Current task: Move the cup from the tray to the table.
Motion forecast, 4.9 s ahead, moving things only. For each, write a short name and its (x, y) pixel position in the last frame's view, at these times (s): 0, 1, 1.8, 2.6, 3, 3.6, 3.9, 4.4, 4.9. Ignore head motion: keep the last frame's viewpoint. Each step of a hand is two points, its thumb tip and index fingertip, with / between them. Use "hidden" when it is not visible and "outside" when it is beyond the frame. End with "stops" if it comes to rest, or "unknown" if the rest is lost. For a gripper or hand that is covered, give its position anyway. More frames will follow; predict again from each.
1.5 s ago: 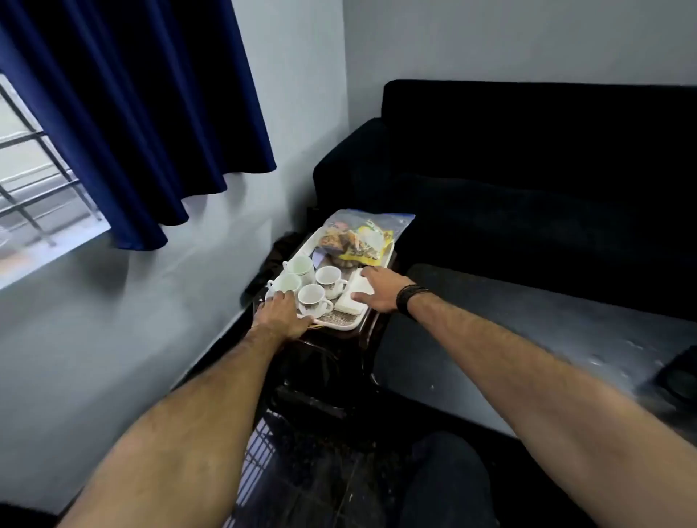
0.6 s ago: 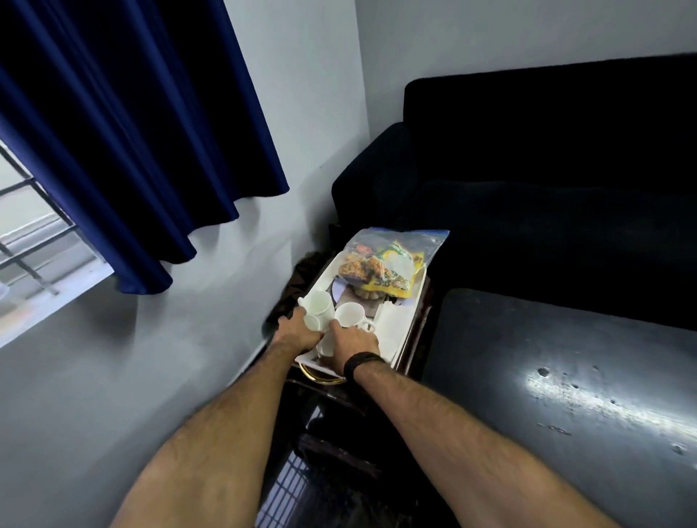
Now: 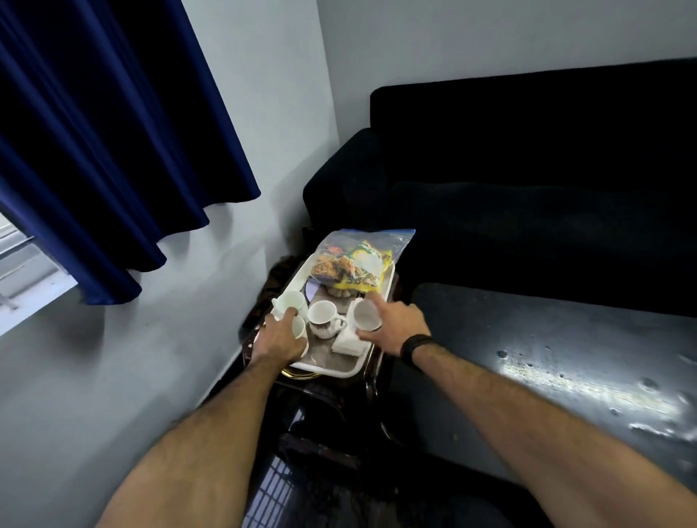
plain white mug: (297, 330) (511, 376) (544, 370) (537, 371) stops
patterned white teacup: (365, 316) (563, 379) (588, 381) (597, 383) stops
plain white mug: (290, 305) (290, 305) (290, 305) (290, 305) (290, 305) (293, 306) (295, 303) (295, 304) (364, 289)
patterned white teacup: (323, 319) (323, 319) (323, 319) (323, 319) (323, 319) (323, 319) (321, 312) (317, 309) (418, 301)
left hand: (304, 339)/(294, 313) (517, 388)/(515, 357) (556, 386)/(530, 342) (542, 388)/(508, 328) (443, 355)/(422, 317) (309, 334)/(285, 309) (304, 320)/(279, 292) (304, 306)/(287, 297) (374, 298)/(357, 276)
right hand: (353, 330)/(367, 296) (557, 385)/(553, 353) (584, 387)/(582, 358) (601, 382)/(610, 333) (516, 351)/(522, 310) (345, 336)/(351, 301) (316, 329)/(328, 293) (315, 318)/(330, 295) (406, 310)/(422, 287)

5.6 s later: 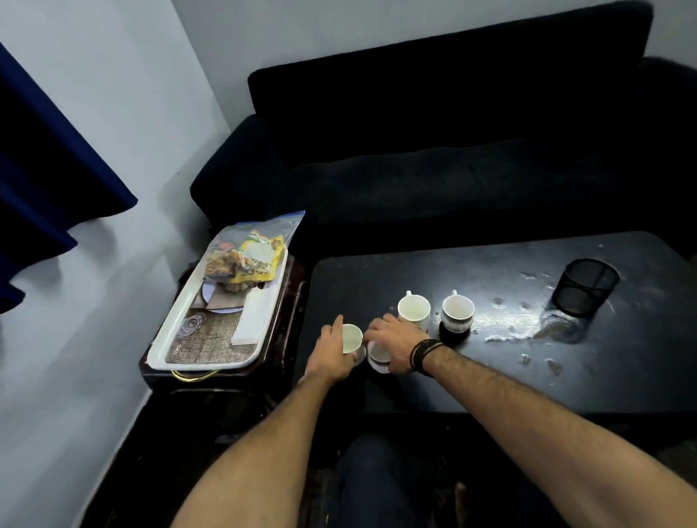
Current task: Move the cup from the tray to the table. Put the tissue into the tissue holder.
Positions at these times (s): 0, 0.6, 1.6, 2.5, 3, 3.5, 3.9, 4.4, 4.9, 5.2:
plain white mug: (351, 342) (351, 344) (410, 257) (415, 277) stops
patterned white teacup: (379, 355) (373, 349) (447, 259) (442, 273) stops
folded white tissue: (253, 317) (253, 317) (253, 317) (253, 317) (253, 317) (253, 317) (253, 317) (251, 317) (243, 292) (314, 302)
left hand: (360, 353)/(338, 316) (362, 353)/(347, 330) (418, 266)/(407, 244) (420, 286)/(412, 259) (389, 267)/(365, 252) (347, 345)/(324, 324) (329, 354)/(310, 336) (319, 353)/(301, 338) stops
right hand: (377, 364)/(368, 339) (372, 359)/(376, 340) (439, 262)/(444, 241) (435, 278)/(449, 258) (430, 261)/(448, 234) (331, 322)/(326, 298) (327, 333)/(331, 320) (257, 306)/(265, 283) (248, 283)/(257, 278) (326, 301)/(335, 292)

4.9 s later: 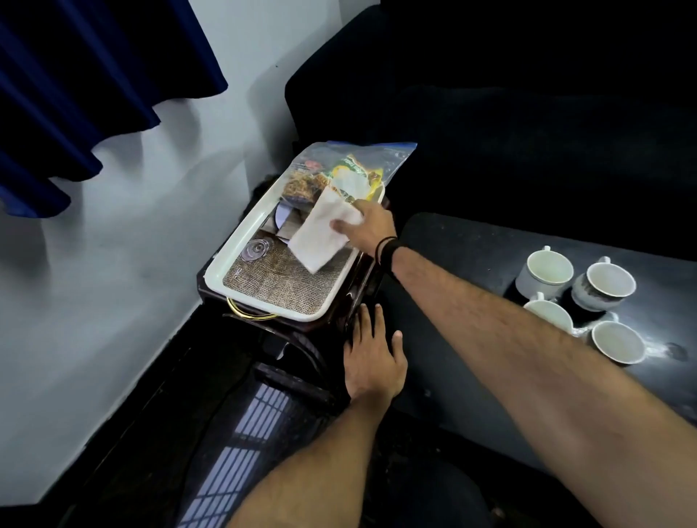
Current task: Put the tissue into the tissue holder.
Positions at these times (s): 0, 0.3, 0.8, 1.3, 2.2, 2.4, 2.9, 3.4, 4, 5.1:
folded white tissue: (323, 231) (405, 267) (427, 321) (492, 326) outside outside outside outside outside outside
left hand: (395, 333)/(375, 306) (395, 334)/(375, 309) (395, 334)/(374, 306) (403, 337)/(374, 312) outside/(679, 415) outside outside/(690, 402) outside/(687, 391) outside/(688, 389) outside/(670, 396)
right hand: (332, 221)/(343, 218) (421, 272)/(434, 263) (456, 327)/(461, 323) (526, 342)/(540, 317) outside outside outside outside outside outside

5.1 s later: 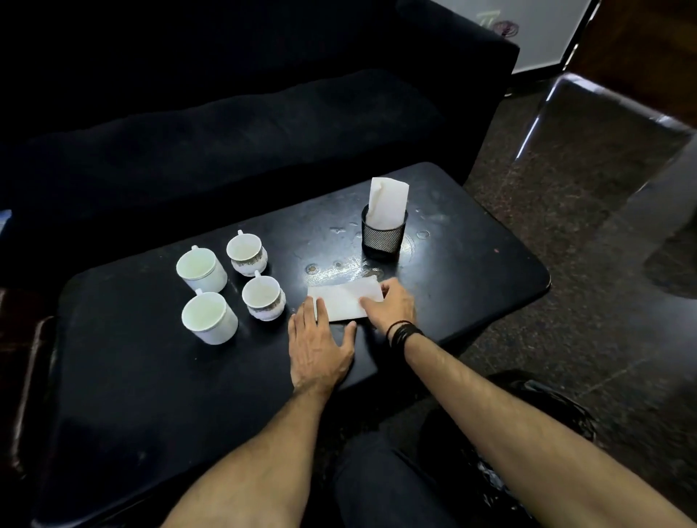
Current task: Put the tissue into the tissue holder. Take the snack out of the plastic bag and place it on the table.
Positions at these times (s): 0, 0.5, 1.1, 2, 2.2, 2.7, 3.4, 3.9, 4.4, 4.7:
folded white tissue: (344, 299) (387, 275) (394, 186) (381, 207) stops
left hand: (352, 325)/(317, 302) (341, 315)/(316, 296) (341, 317)/(314, 295) (343, 317)/(314, 296) (343, 317)/(313, 295) (353, 329)/(315, 297) (73, 378)/outside outside outside outside
right hand: (361, 298)/(373, 292) (415, 264)/(411, 261) (415, 150)/(399, 150) (378, 190)/(382, 164) (375, 201)/(380, 174) (354, 217)/(357, 179) (144, 309)/(142, 256) outside outside outside

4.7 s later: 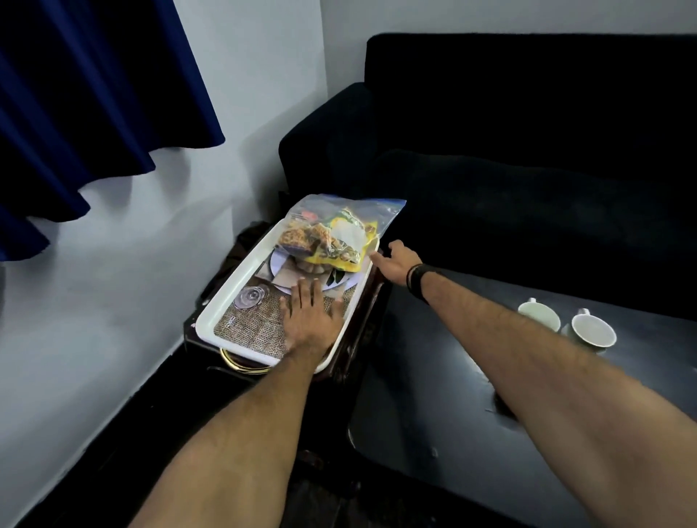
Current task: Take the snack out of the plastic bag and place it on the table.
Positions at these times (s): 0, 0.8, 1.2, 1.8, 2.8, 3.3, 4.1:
clear zip-top plastic bag: (335, 232) (319, 235) (364, 184) (412, 312) (454, 372) (458, 378) (453, 381)
green and brown snack packets: (306, 235) (299, 234) (375, 195) hidden (491, 450) (498, 469) (492, 471)
left hand: (337, 298)/(312, 278) (337, 300)/(316, 280) (336, 300)/(314, 278) (432, 279)/(409, 298) (522, 359)/(534, 388) (538, 369)/(543, 405) (511, 402)/(525, 438)
right hand: (370, 251)/(390, 248) (336, 208)/(380, 219) (391, 150)/(398, 140) (425, 351)/(439, 333) (530, 394)/(530, 383) (564, 404)/(556, 414) (529, 400)/(547, 402)

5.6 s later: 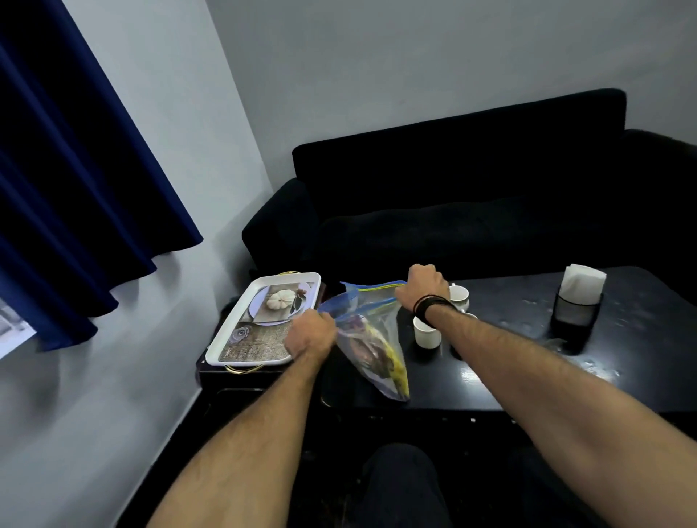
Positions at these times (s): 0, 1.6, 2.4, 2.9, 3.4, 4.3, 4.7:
clear zip-top plastic bag: (370, 336) (364, 343) (390, 354) (395, 353) (390, 345) (367, 349) (356, 353)
green and brown snack packets: (366, 344) (354, 349) hidden hidden (365, 337) (435, 293) (435, 298)
left hand: (321, 311)/(316, 324) (339, 311)/(336, 299) (349, 367)/(353, 365) (349, 366)/(348, 366) (347, 348)/(351, 357) (344, 355)/(308, 344) (388, 373)/(366, 357)
right hand: (403, 291)/(407, 289) (387, 326)/(388, 324) unknown

